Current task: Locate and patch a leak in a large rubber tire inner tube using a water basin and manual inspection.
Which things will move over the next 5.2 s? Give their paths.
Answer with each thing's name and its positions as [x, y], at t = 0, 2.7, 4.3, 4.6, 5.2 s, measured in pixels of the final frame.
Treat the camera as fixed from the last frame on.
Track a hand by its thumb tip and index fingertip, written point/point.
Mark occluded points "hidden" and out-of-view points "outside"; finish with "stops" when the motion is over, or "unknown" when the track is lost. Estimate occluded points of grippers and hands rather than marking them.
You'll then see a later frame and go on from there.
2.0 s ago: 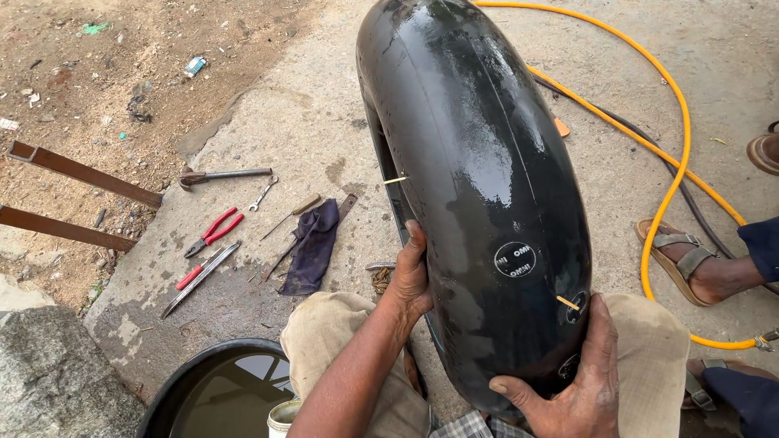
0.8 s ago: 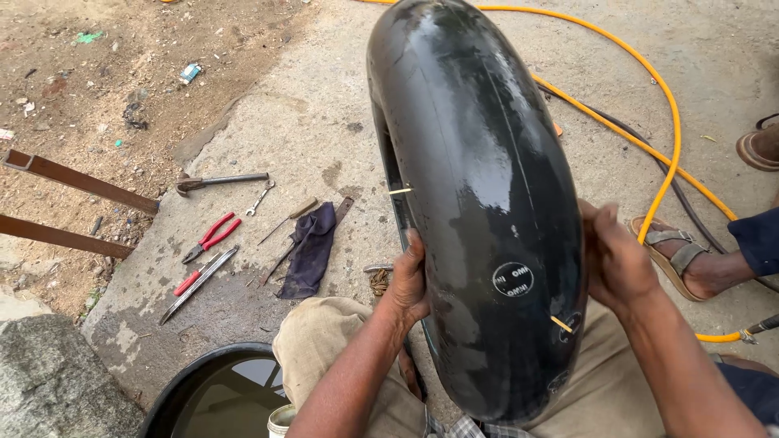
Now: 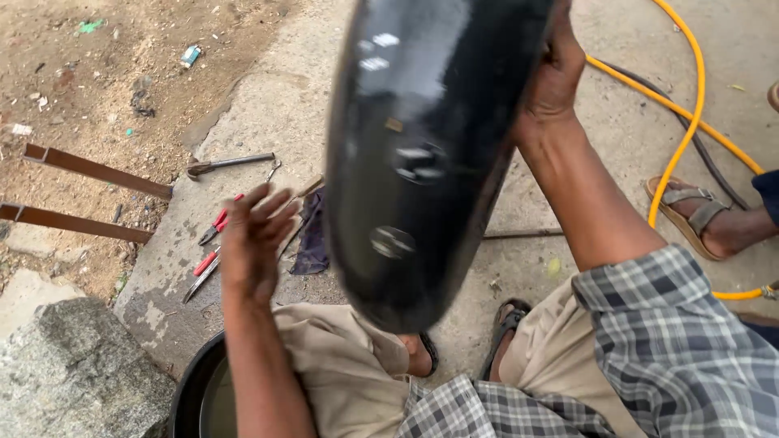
black rubber inner tube: [432, 122] [432, 118] [474, 122] [450, 136] [423, 151]
left hand: [227, 203]/[269, 191] [419, 149]/[426, 124] [454, 139]/[429, 44] [405, 175]/[378, 91] [402, 208]/[369, 152]
right hand: [560, 9]/[504, 8] [550, 135]/[605, 103] unknown

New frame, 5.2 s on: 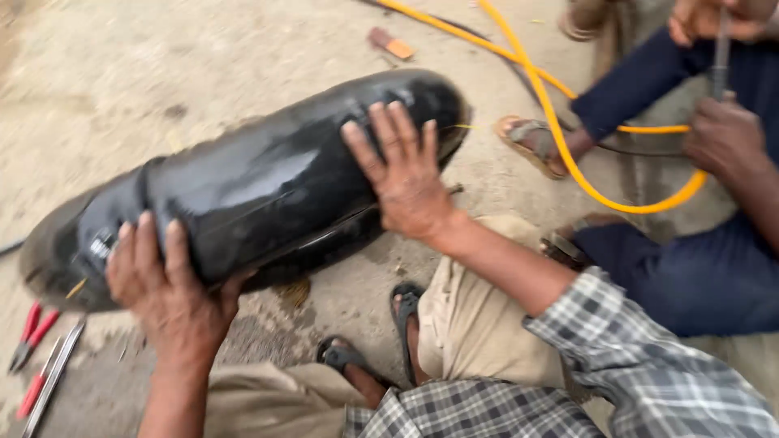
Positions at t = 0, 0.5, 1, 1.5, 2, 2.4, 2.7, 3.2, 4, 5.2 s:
black rubber inner tube: [256, 195] [287, 179] [296, 197] [312, 201] [311, 223] [297, 228] [300, 231] [302, 230] [293, 226] [272, 200]
left hand: [255, 265]/[176, 220] [265, 252]/[195, 194] [272, 263]/[207, 197] [282, 277]/[216, 219] [308, 302]/[263, 255] [239, 240]/[192, 208] [203, 200]/[156, 176] [218, 221]/[169, 188] [214, 259]/[164, 232] [172, 197]/[117, 175]
right hand: [387, 186]/[355, 122] [507, 152]/[542, 142] [604, 73]/[620, 62] [452, 162]/[462, 103] [400, 248]/[380, 154] [406, 249]/[385, 170] [408, 254]/[387, 171] [393, 221]/[379, 148] [390, 209]/[365, 155] [201, 150]/[212, 131]

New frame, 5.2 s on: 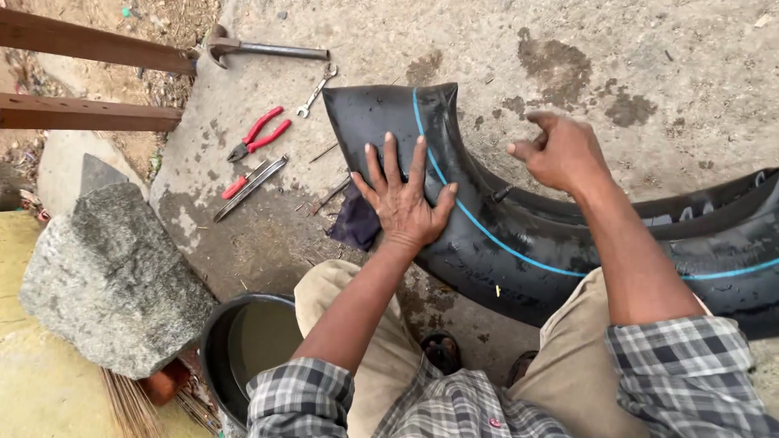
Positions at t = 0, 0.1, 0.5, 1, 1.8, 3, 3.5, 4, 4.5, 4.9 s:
black rubber inner tube: [554, 262] [558, 260] [551, 245] [538, 243] [545, 241] [538, 243] [536, 239] [544, 233] stops
left hand: [456, 187]/[422, 142] [452, 187]/[417, 142] [448, 179]/[413, 136] [433, 178]/[395, 138] [432, 184]/[393, 143] stops
right hand: [510, 144]/[531, 112] [509, 142]/[532, 113] [498, 128]/[515, 114] [495, 126]/[495, 104] [506, 120]/[496, 104] [471, 135]/[469, 138] stops

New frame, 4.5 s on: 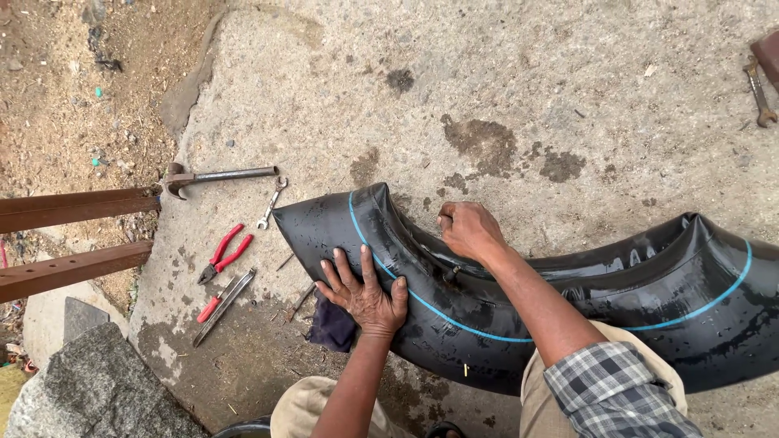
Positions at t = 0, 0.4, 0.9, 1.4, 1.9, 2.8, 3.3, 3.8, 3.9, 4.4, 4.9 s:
left hand: [403, 278]/[364, 247] [406, 282]/[368, 251] [408, 285]/[368, 254] [409, 283]/[369, 252] [411, 281]/[373, 250] [410, 278]/[372, 248] [411, 278]/[374, 248] [414, 277]/[377, 248] [414, 274]/[377, 245] [419, 273]/[381, 242] [423, 269]/[386, 238]
right hand: [444, 220]/[442, 223] [447, 221]/[447, 222] [451, 225]/[450, 224] [454, 224]/[454, 224] [459, 224]/[460, 221] [459, 224]/[459, 219] [458, 225]/[457, 220] [462, 228]/[460, 223] [462, 224]/[461, 219] [462, 221]/[461, 217] [479, 221]/[478, 211]

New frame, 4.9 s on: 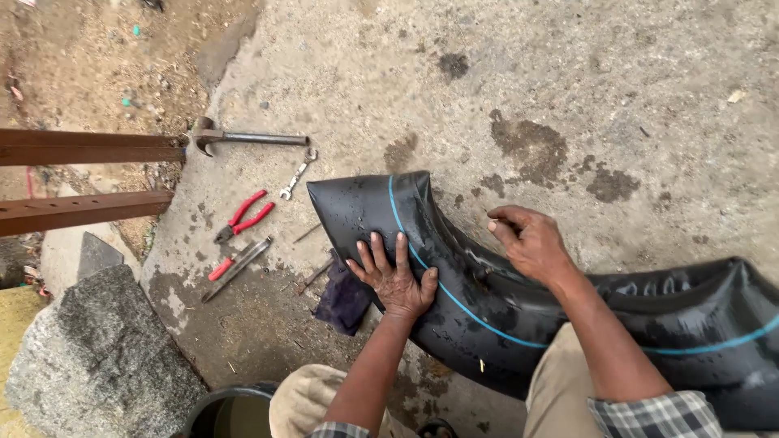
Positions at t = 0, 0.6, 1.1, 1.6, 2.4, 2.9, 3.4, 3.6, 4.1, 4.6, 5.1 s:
black rubber inner tube: [536, 319] [567, 300] [555, 301] [550, 294] [550, 287] [552, 291] [551, 293] stops
left hand: [434, 268]/[399, 234] [462, 245]/[423, 208] [440, 234]/[396, 206] [436, 227]/[391, 200] stops
right hand: [494, 225]/[493, 215] [685, 350]/[708, 303] [678, 338]/[716, 306] [669, 338]/[706, 305] [668, 329]/[714, 297] [665, 328]/[713, 300] [669, 334]/[723, 307] [663, 332]/[716, 305] [661, 339]/[715, 314] [662, 340]/[717, 316] [664, 346]/[720, 323]

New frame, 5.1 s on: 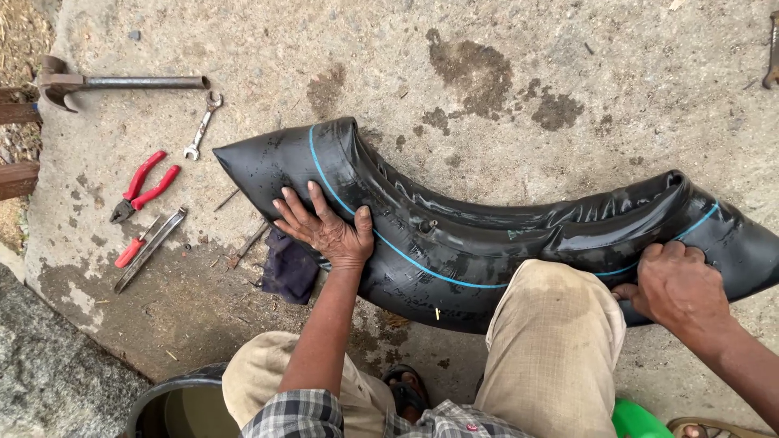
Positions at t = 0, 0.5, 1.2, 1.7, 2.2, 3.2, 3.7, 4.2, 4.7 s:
black rubber inner tube: [493, 265] [493, 269] [492, 271] [490, 271] [501, 265] [494, 272] [483, 272] [478, 270] [474, 271]
left hand: [366, 210]/[312, 186] [369, 215]/[314, 190] [369, 216]/[312, 191] [365, 215]/[309, 190] [371, 195]/[327, 160] [365, 262]/[312, 214] [427, 255]/[421, 226] stops
right hand: [616, 297]/[668, 268] [609, 296]/[659, 268] [612, 300]/[662, 274] [611, 300]/[662, 275] [623, 294]/[667, 274] [604, 296]/[638, 265] [592, 306]/[627, 281] stops

